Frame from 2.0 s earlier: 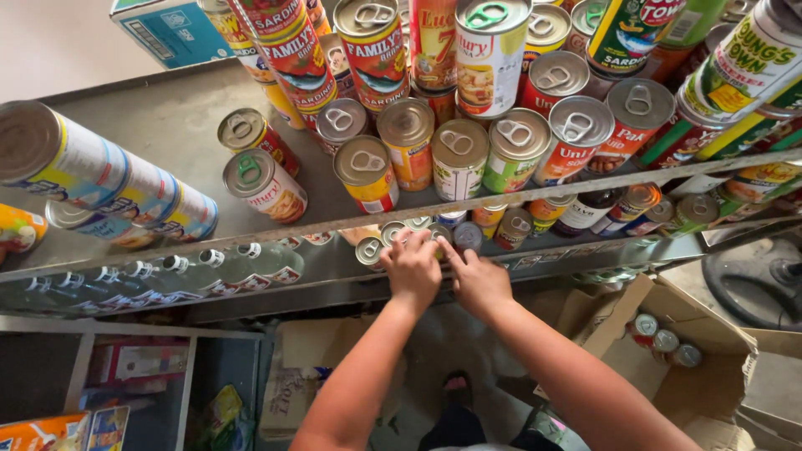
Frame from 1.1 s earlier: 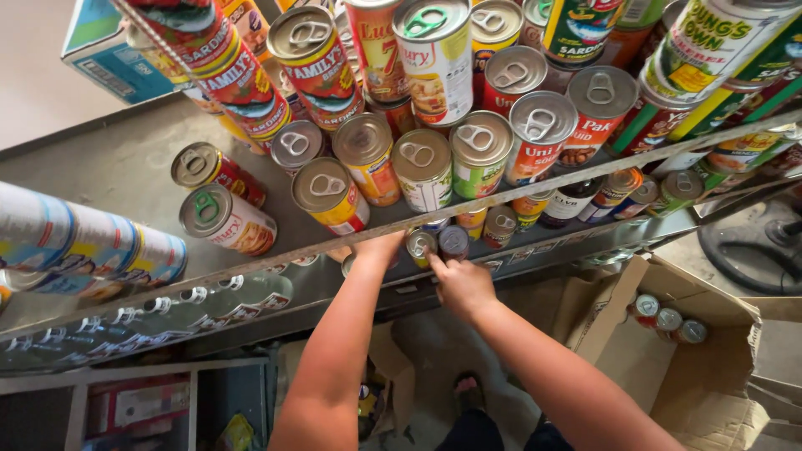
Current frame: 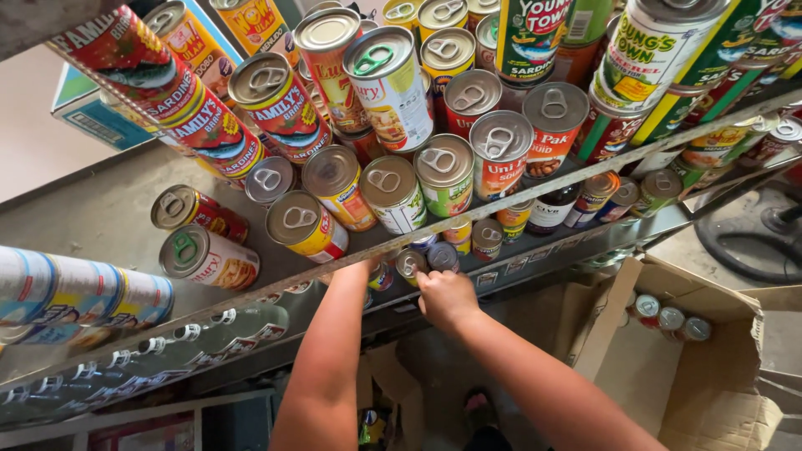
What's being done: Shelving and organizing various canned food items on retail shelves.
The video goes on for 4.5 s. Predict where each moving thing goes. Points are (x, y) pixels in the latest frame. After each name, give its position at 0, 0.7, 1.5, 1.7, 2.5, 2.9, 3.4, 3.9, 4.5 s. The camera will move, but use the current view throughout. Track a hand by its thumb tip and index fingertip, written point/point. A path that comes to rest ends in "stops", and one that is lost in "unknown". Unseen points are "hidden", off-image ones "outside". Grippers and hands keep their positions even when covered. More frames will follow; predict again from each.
red Family's sardines can: (281, 108) (281, 108) (281, 108) (297, 96) (521, 255) outside (669, 351) (608, 321) (594, 323)
left hand: (401, 230)/(398, 217) (405, 225)/(403, 215) (309, 139)/(251, 94) (326, 111)/(271, 56) (503, 256)/(496, 205) outside (651, 373)/(660, 327) (599, 327)/(585, 327) (590, 340)/(570, 335)
right hand: (425, 297)/(417, 271) (424, 297)/(414, 269) (387, 266)/(369, 253) (355, 224)/(340, 201) (486, 300)/(529, 189) (784, 359)/outside (660, 358)/(677, 334) (604, 320)/(629, 309) (589, 335)/(599, 333)

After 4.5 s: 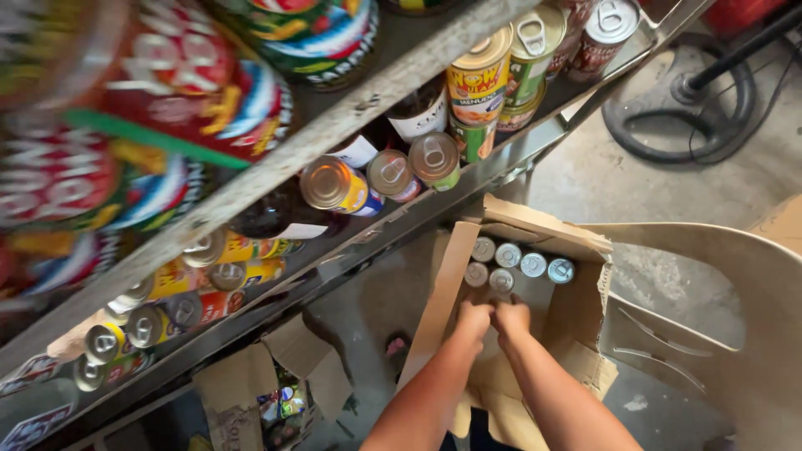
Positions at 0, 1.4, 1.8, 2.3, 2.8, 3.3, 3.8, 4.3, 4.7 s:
left hand: (493, 305)/(478, 298) outside outside outside outside outside outside unknown
right hand: (492, 298)/(509, 288) outside outside outside outside outside unknown

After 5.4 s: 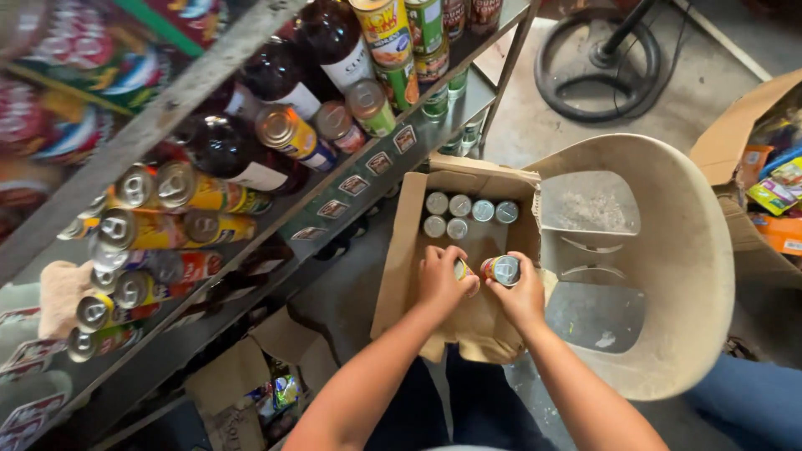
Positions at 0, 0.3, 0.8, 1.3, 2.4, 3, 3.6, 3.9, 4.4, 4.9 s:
red Family's sardines can: (501, 271) (494, 252) (491, 250) (503, 234) stops
red Family's sardines can: (460, 269) (471, 243) (467, 232) (474, 227) stops
left hand: (476, 280)/(462, 257) (474, 261)/(479, 237) (471, 244)/(478, 231) (471, 264)/(464, 251) (431, 287)/(427, 282) (34, 406)/(16, 391) outside outside outside outside
right hand: (487, 278)/(510, 254) (483, 260)/(503, 236) (482, 255)/(501, 237) (479, 253)/(511, 232) (432, 258)/(428, 253) outside outside outside outside outside

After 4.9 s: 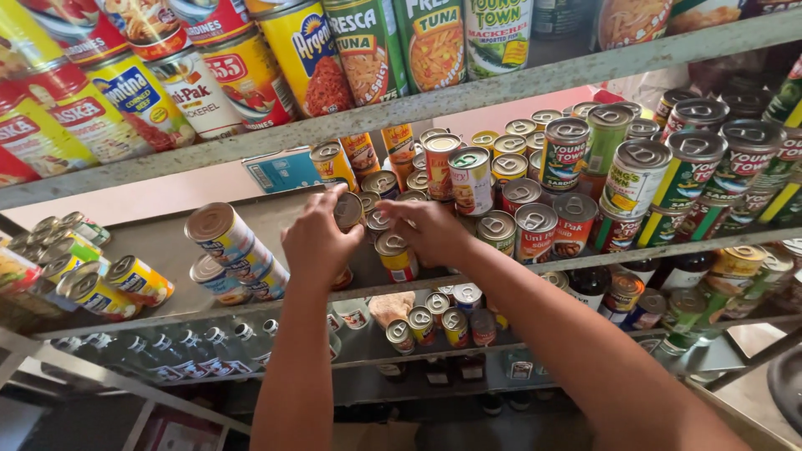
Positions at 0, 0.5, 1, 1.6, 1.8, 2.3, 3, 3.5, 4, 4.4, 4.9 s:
dark red and yellow can: (347, 212) (479, 214) (710, 366) (679, 440) (655, 429) (636, 413) (637, 405) (637, 405) (637, 405) hidden hidden
left hand: (362, 233)/(341, 187) (490, 241)/(473, 169) (702, 399)/(709, 336) outside/(673, 429) (644, 448)/(650, 420) (636, 433)/(635, 408) (634, 444)/(629, 423) (651, 448)/(647, 424) (670, 442)/(673, 433) (663, 396)/(664, 392) (524, 286)/(529, 279)
right hand: (389, 226)/(379, 210) (481, 258)/(475, 173) (682, 412)/(696, 350) outside/(665, 442) outside/(646, 437) (631, 434)/(622, 422) (629, 428)/(624, 415) (614, 438)/(614, 419) (629, 450)/(618, 443) (654, 397)/(642, 393) (572, 287)/(562, 281)

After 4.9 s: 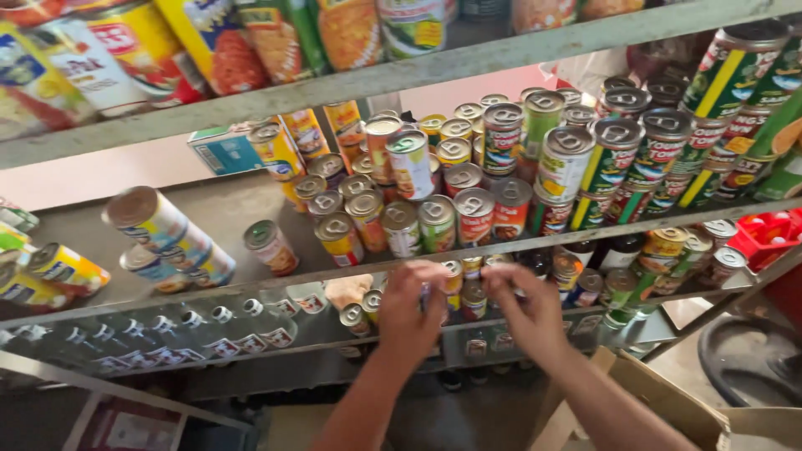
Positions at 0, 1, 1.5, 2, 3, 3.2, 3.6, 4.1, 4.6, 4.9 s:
orange-red Lucky 7 can: (382, 148) (379, 143) (367, 146) (371, 154) (487, 236) (555, 292) (638, 411) (597, 441) (590, 412) (595, 412)
white Century tuna can with green tab: (411, 164) (407, 163) (420, 153) (418, 151) (424, 142) stops
left hand: (440, 281)/(444, 275) (388, 160)/(376, 124) (373, 152)/(356, 122) (377, 160)/(361, 131) (474, 270)/(457, 205) (536, 321)/(533, 256) (628, 434)/(635, 384) outside/(588, 423) (583, 428)/(560, 395) (591, 429)/(558, 392)
right hand: (494, 281)/(485, 275) (407, 179)/(409, 127) (419, 164)/(421, 121) (415, 159)/(420, 122) (467, 265)/(503, 196) (532, 313)/(565, 264) (622, 425)/(644, 390) (587, 446)/(602, 428) (580, 415)/(602, 403) (583, 414)/(606, 402)

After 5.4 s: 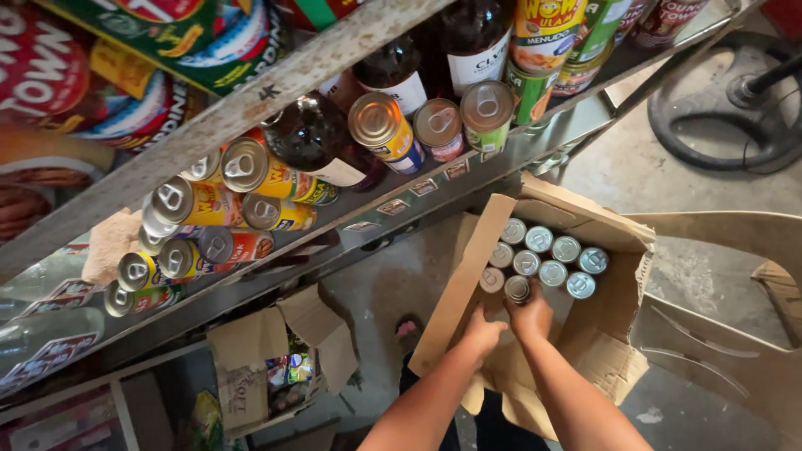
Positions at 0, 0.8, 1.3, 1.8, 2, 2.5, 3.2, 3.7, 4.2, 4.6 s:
left hand: (506, 325)/(480, 299) (488, 323)/(487, 306) (364, 353)/(368, 343) outside unknown
right hand: (504, 296)/(531, 276) (513, 310)/(525, 294) (391, 314)/(385, 307) (29, 420)/(2, 395) outside outside outside outside outside outside

